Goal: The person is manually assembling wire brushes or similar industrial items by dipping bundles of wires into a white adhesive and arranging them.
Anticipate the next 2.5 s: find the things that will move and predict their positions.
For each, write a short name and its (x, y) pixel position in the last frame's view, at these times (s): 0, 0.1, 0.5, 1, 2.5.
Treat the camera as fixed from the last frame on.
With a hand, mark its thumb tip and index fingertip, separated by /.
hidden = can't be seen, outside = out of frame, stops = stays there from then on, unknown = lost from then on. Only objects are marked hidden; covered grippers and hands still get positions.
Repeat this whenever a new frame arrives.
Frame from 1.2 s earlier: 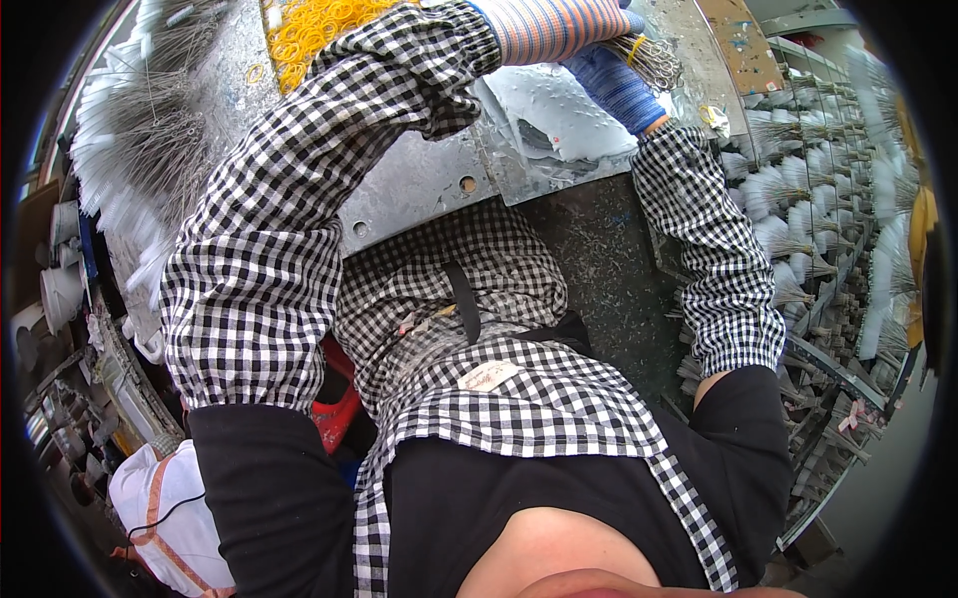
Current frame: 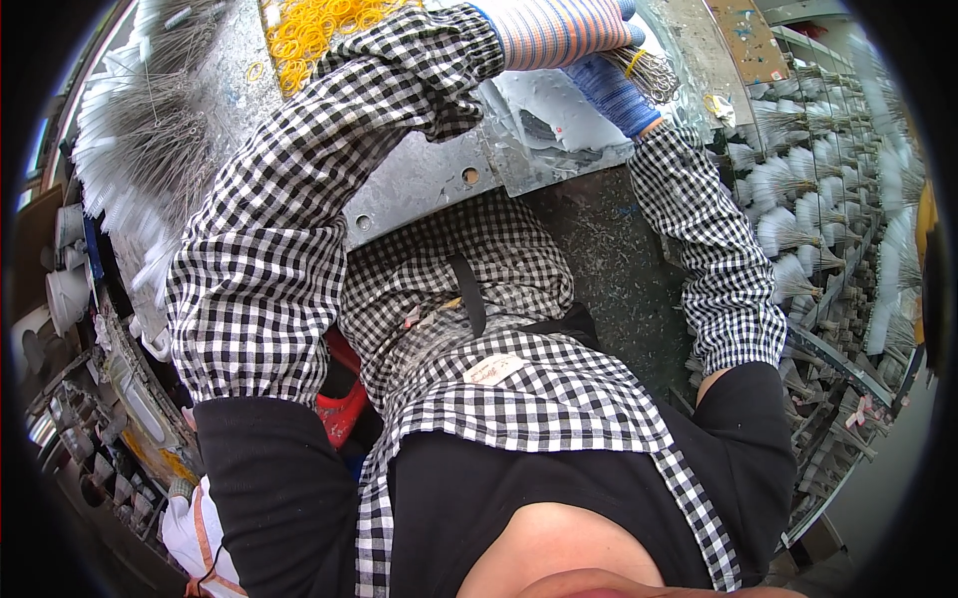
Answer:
banded bundle of white wire brushes: (632, 57) (631, 56) (635, 57) (638, 15) (399, 156)
left hand: (603, 33)/(611, 27) (609, 34)/(617, 27) (614, 37)/(620, 28) (605, 9)/outside (389, 182)/(424, 152)
right hand: (565, 65)/(559, 38) (570, 66)/(560, 40) (568, 62)/(559, 38) (556, 44)/(558, 35) (605, 191)/(613, 177)

